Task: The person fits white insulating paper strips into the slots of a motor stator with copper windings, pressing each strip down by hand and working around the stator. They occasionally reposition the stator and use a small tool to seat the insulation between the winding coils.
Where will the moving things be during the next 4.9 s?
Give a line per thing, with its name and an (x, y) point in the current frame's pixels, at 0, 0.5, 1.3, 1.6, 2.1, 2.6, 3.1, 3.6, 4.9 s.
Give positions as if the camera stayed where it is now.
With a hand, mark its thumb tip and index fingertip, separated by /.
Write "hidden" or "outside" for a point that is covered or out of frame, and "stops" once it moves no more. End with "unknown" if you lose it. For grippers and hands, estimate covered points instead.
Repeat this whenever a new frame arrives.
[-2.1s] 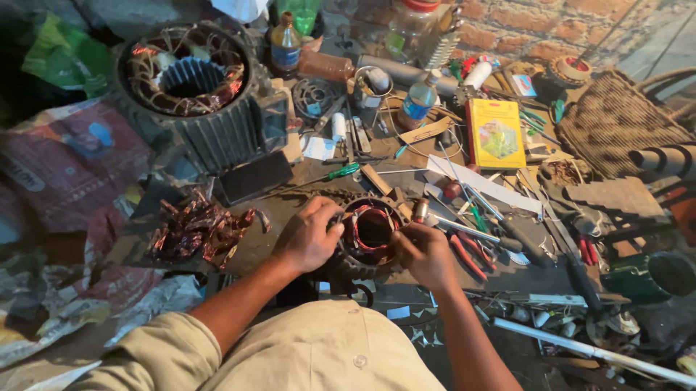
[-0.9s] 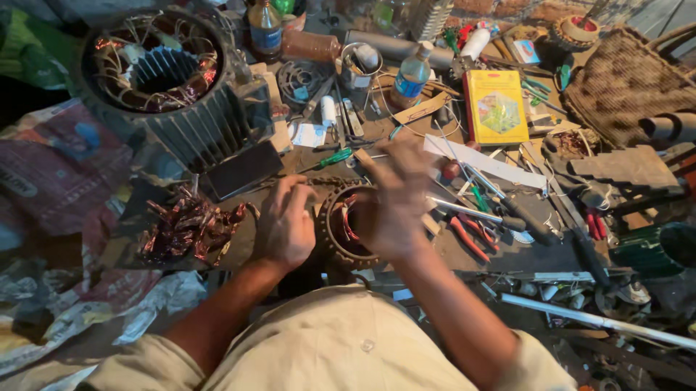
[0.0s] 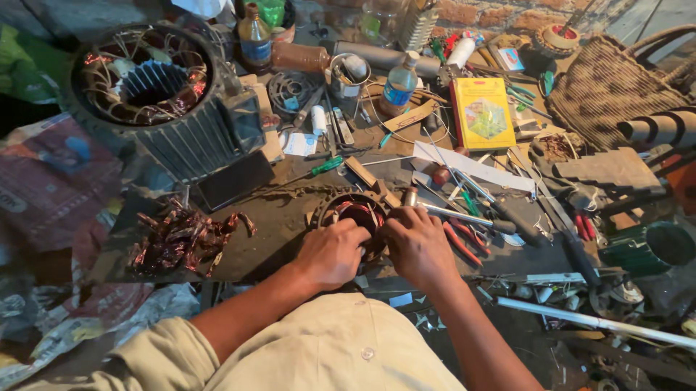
left hand: (360, 251)/(367, 239) (337, 214)/(343, 201) (355, 217)/(371, 199) (360, 217)/(370, 201) (361, 216)/(366, 208) (362, 214)/(373, 198) (355, 217)/(369, 198) (350, 217)/(358, 201) (322, 199)/(331, 178)
right hand: (390, 245)/(385, 231) (394, 241)/(392, 236) (380, 230)/(387, 219) (369, 224)/(382, 212) (369, 225)/(382, 215) (381, 212)/(384, 197) (384, 227)/(378, 220) (368, 224)/(366, 211) (347, 281)/(315, 250)

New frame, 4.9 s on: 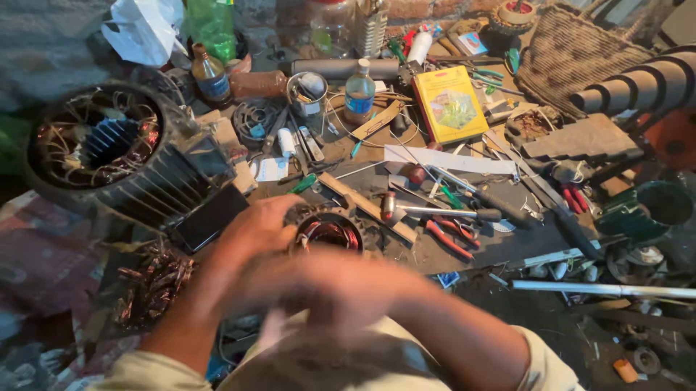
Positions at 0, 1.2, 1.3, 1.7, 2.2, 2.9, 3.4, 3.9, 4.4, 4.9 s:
left hand: (291, 224)/(299, 200) (355, 278)/(358, 270) (356, 276)/(358, 269) (356, 275)/(357, 269) (359, 280)/(359, 273) (359, 272)/(359, 266) (362, 277)/(364, 265) stops
right hand: (305, 312)/(263, 288) (377, 271)/(377, 269) (378, 271)/(379, 268) (390, 268)/(389, 261) (380, 279)/(381, 269) (382, 278)/(383, 273) (379, 272)/(379, 267) (383, 274)/(386, 267) (380, 271)/(388, 270) (389, 276)/(389, 287)

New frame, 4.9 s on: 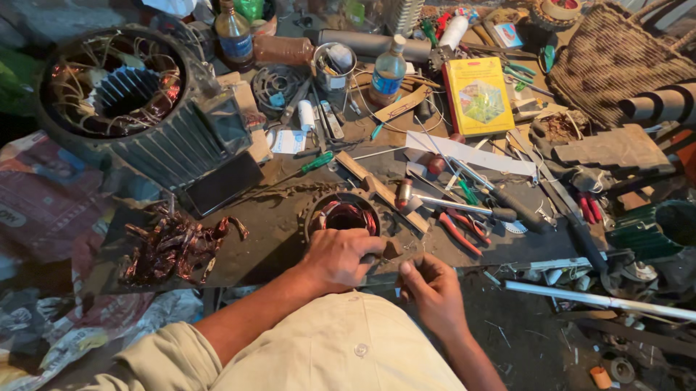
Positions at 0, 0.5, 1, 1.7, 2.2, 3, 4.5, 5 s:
right hand: (402, 264)/(400, 274) (396, 274)/(395, 266) (396, 277)/(392, 263) (399, 274)/(394, 262) (393, 272)/(391, 263) (388, 269)/(391, 262) (379, 272)/(381, 274) (384, 276)/(388, 269)

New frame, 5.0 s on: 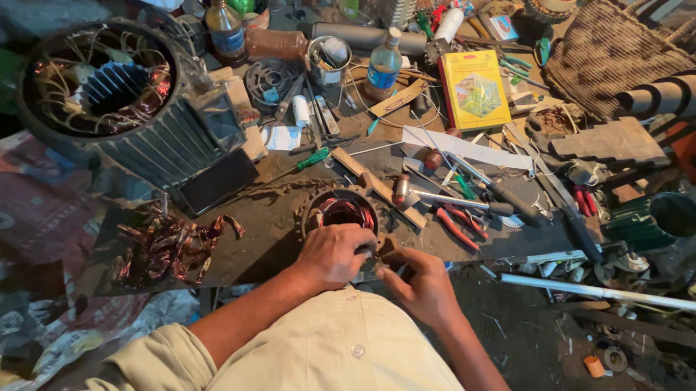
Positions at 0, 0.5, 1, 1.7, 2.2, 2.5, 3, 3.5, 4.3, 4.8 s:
right hand: (382, 273)/(386, 266) (385, 259)/(380, 264) (380, 268)/(383, 250) (372, 259)/(362, 276) (379, 264)/(391, 271) (390, 243)/(392, 259) (388, 267)/(392, 251) (381, 269)/(379, 265) (374, 283)/(376, 276) (383, 238)/(385, 226)

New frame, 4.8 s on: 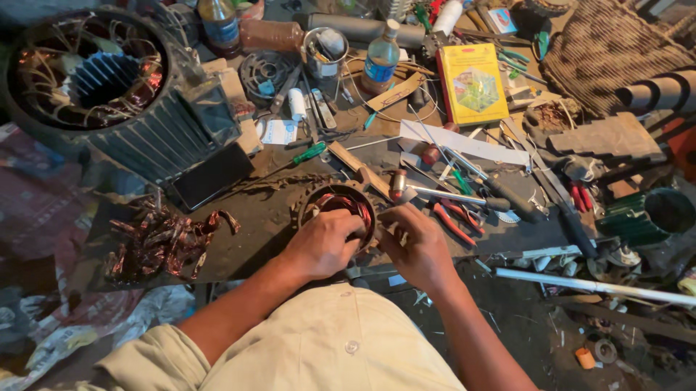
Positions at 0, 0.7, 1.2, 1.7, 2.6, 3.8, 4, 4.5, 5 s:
left hand: (355, 243)/(357, 234) (359, 254)/(363, 247) (350, 249)/(354, 245) (343, 253)/(348, 247) (364, 236)/(364, 229) (317, 141)/(310, 135) (321, 146)/(308, 141) (314, 133)/(300, 130) (309, 97)/(298, 97)
right hand: (381, 234)/(383, 222) (379, 262)/(374, 256) (387, 249)/(385, 250) (386, 269)/(385, 265) (387, 243)/(386, 237) (446, 274)/(453, 271) (453, 305)/(460, 299) (483, 334)/(490, 329) (463, 254)/(469, 242)

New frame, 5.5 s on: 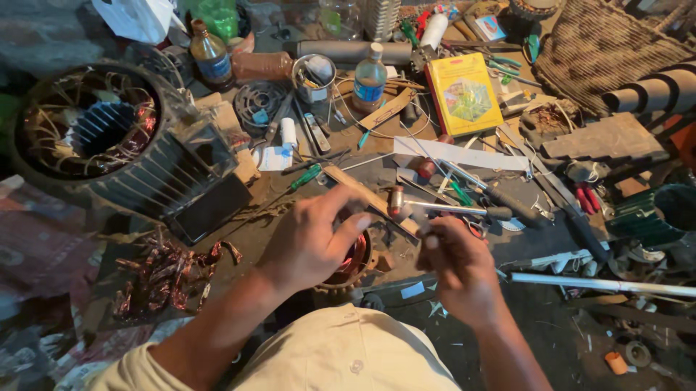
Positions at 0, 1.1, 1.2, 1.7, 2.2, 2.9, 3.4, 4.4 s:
thin flat metal blade: (391, 222) (415, 287) (407, 289) (369, 279) (414, 266) (392, 282) (361, 277) (403, 282)
left hand: (362, 218)/(358, 209) (357, 265)/(361, 258) (357, 282)/(361, 274) (342, 281)/(358, 272) (346, 285)/(361, 276) (357, 284)/(365, 277) (355, 278)/(367, 266) (364, 280)/(366, 271)
right hand: (430, 244)/(424, 233) (416, 273)/(412, 270) (408, 278)/(404, 270) (363, 282)/(361, 267) (414, 276)/(411, 258) (398, 294)/(390, 277) (365, 286)/(365, 271) (411, 294)/(405, 282)

